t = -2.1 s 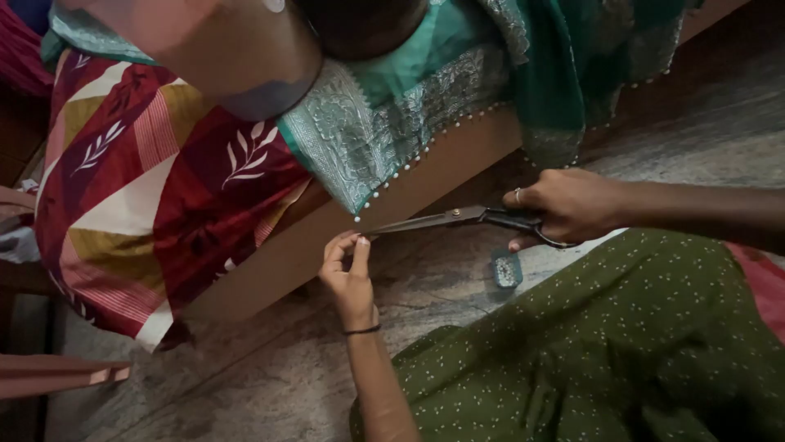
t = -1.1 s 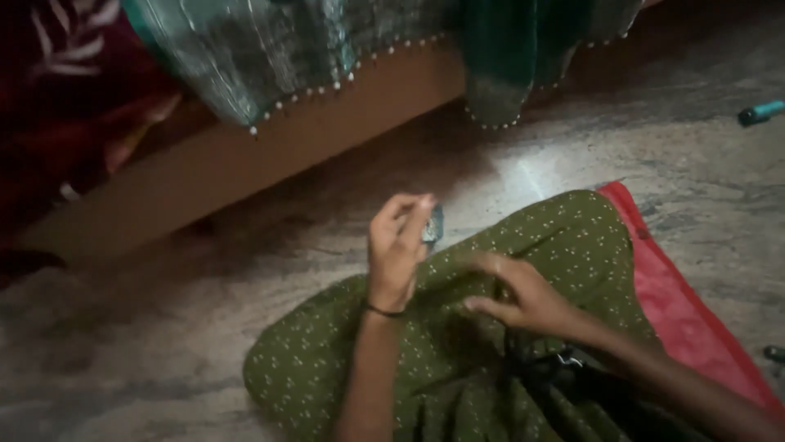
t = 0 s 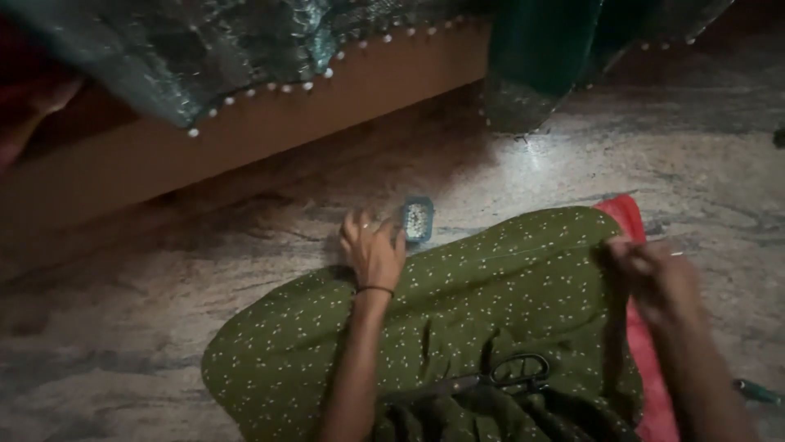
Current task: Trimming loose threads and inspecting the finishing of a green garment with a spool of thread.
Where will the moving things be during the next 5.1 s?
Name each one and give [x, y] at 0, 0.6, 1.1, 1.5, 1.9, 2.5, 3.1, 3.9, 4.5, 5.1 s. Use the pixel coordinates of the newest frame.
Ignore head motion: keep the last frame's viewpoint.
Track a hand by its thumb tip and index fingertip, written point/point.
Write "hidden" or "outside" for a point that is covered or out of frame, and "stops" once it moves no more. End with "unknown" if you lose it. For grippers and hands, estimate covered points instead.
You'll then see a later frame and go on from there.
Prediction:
needle with green thread: [610, 243] [574, 249] [456, 234] [390, 279] [364, 287] [352, 251] [277, 141] [227, 159] [216, 167] [213, 157]
small white bead: hidden hidden [403, 224] [378, 270] [360, 280] [354, 255] hidden hidden hidden hidden
green garment with silver beaded border: [356, 15] [356, 15] [356, 15] [356, 15] [356, 15] [356, 15] [356, 15] outside outside outside
left hand: [401, 233]/[395, 228] [419, 215]/[419, 212] [401, 231]/[400, 221] [374, 278]/[379, 264] [354, 292]/[357, 280] [348, 270]/[345, 261] [200, 136]/[206, 142] [193, 155]/[208, 153] [197, 158]/[214, 157] [201, 161]/[211, 152]
right hand: [639, 250]/[638, 252] [597, 244]/[599, 247] [472, 235]/[463, 226] [408, 287]/[402, 275] [374, 291]/[372, 281] [367, 250]/[360, 245] [294, 150]/[288, 133] [237, 165]/[231, 157] [225, 169]/[225, 167] [240, 161]/[237, 136]

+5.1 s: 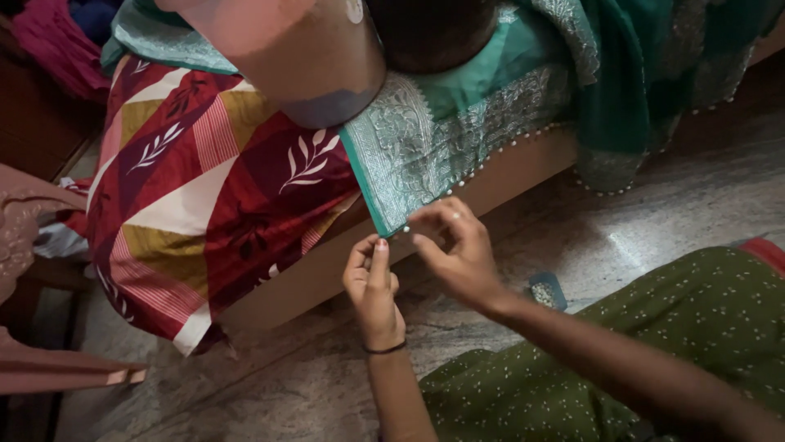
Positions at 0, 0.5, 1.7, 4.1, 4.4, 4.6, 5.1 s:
needle with green thread: [385, 241] [405, 352] hidden [384, 301] [413, 342] [431, 367] [391, 268]
green garment with silver beaded border: [485, 110] [473, 109] [477, 135] [463, 126] [462, 127] [470, 126] [470, 126]
left hand: [379, 244]/[382, 238] [390, 285]/[396, 272] [385, 270]/[391, 259] [366, 273]/[368, 270] [363, 263]/[364, 262] [363, 270]/[370, 267] [359, 279]/[375, 278]
right hand: [416, 236]/[414, 220] [416, 378]/[413, 373] outside unknown

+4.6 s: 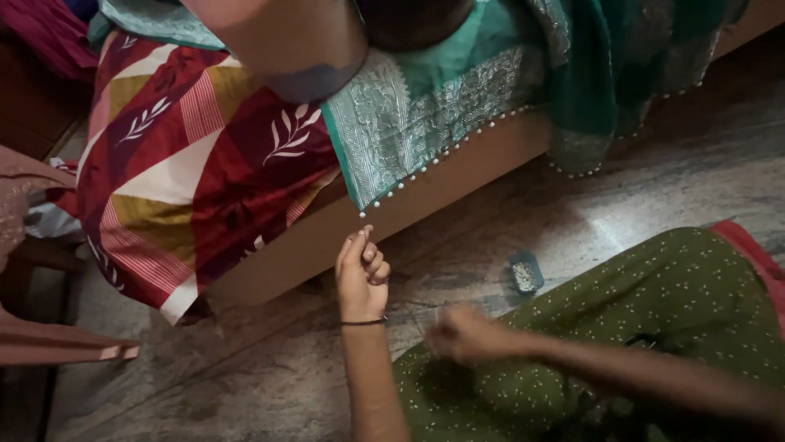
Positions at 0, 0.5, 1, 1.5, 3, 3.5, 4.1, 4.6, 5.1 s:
needle with green thread: [421, 329] [386, 228] [366, 229] [381, 214] [364, 232] [353, 234] [355, 236] [360, 236] [366, 240]
small white bead: [362, 215] [362, 215] [368, 216] [375, 218] [350, 228] [351, 220] [362, 214] stops
green garment with silver beaded border: [460, 88] [460, 88] [454, 106] [457, 103] [432, 122] [439, 105] [443, 102] [443, 99] [451, 101]
left hand: [360, 234]/[366, 232] [356, 241]/[371, 241] [342, 215]/[368, 225] [377, 225]/[375, 219] [354, 232]/[359, 230] [347, 243]/[349, 238] [348, 252]/[355, 253] [354, 252]/[362, 254] [366, 252]/[369, 257]
right hand: [430, 344]/[435, 344] [389, 241]/[390, 235] [382, 253]/[371, 246] [388, 207]/[384, 210] [371, 233]/[369, 228] [385, 232]/[381, 227] [393, 229]/[392, 226] [375, 231]/[368, 230] [376, 216]/[375, 220]

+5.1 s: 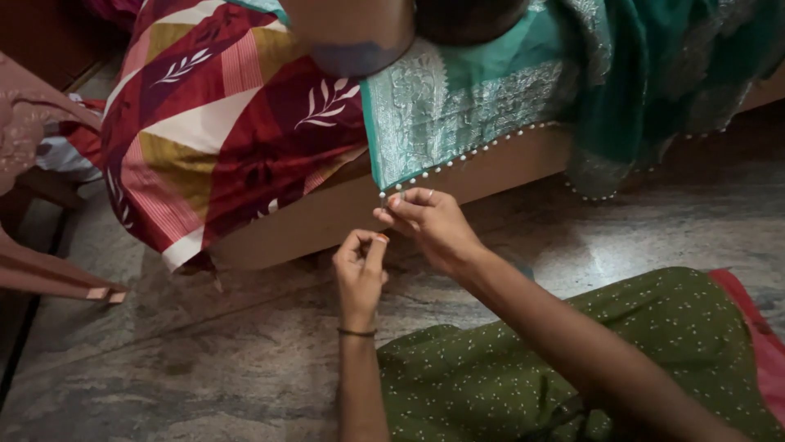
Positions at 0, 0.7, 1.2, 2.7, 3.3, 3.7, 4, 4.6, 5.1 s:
needle with green thread: [381, 223] [392, 215] [394, 199] [398, 213] [383, 215] [388, 206] [393, 206] [395, 208] [403, 193]
green garment with silver beaded border: [493, 93] [490, 92] [498, 86] [506, 93] [496, 95] [495, 94] [499, 95] [503, 91] [509, 88]
left hand: [380, 236]/[382, 241] [375, 208]/[383, 218] [388, 187]/[393, 204] [382, 219]/[378, 210] [376, 216]/[377, 221] [383, 207]/[377, 198] [392, 205]/[389, 205] [384, 206]/[385, 210] [394, 183]/[397, 201]
right hand: [396, 201]/[394, 204] [406, 219]/[405, 210] [408, 230]/[393, 213] [410, 215]/[408, 209] [414, 206]/[411, 210] [415, 197]/[408, 203] [414, 198]/[409, 202] [414, 207]/[414, 202] [418, 226]/[400, 201]

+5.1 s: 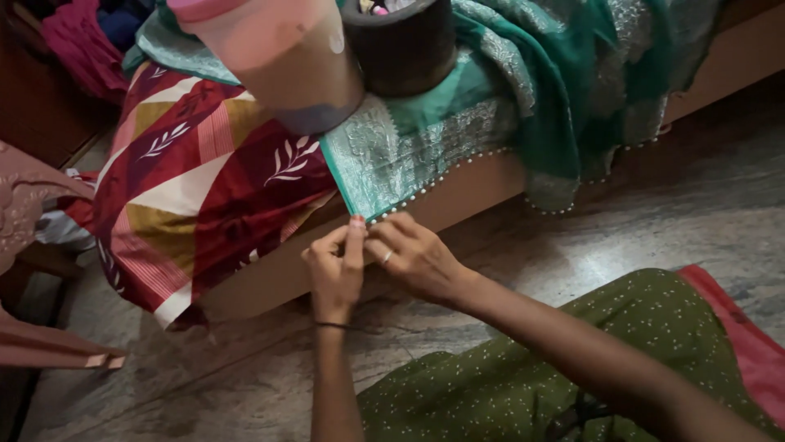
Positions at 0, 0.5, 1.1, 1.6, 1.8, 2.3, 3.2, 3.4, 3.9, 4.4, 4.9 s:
black-handled metal scissors: [572, 417] [572, 417] [572, 417] [572, 417] [572, 417] [572, 417] [572, 417] [572, 417] [572, 417] outside [594, 428]
needle with green thread: [365, 227] [375, 230] [370, 232] [357, 241] [356, 244] [356, 248] [366, 249] [369, 250] [382, 279] [377, 250] [371, 253]
small white bead: [366, 227] [370, 228] [366, 229] [352, 235] [355, 238] [354, 240] [374, 227] [374, 227] [374, 227] [378, 231] [371, 245]
green garment with silver beaded border: [448, 129] [444, 139] [442, 140] [439, 147] [439, 147] [437, 147] [445, 137] [447, 135] [466, 136] [476, 143] [470, 145]
left hand: [356, 219]/[362, 235] [369, 235]/[365, 230] [364, 230]/[363, 231] [349, 239]/[350, 240] [351, 242]/[354, 243] [350, 246]/[355, 244] [362, 257]/[364, 264] [366, 257]/[367, 265] [375, 257]/[367, 247] [374, 241]/[375, 238] [370, 253]/[372, 250]
right hand: [382, 255]/[363, 234] [381, 223]/[376, 225] [377, 233]/[375, 225] [371, 243]/[370, 237] [363, 246]/[364, 237] [363, 248]/[364, 240] [381, 232]/[374, 239] [381, 233]/[376, 236] [451, 314]/[455, 314] [618, 434]/[614, 427] [628, 419]/[628, 407]

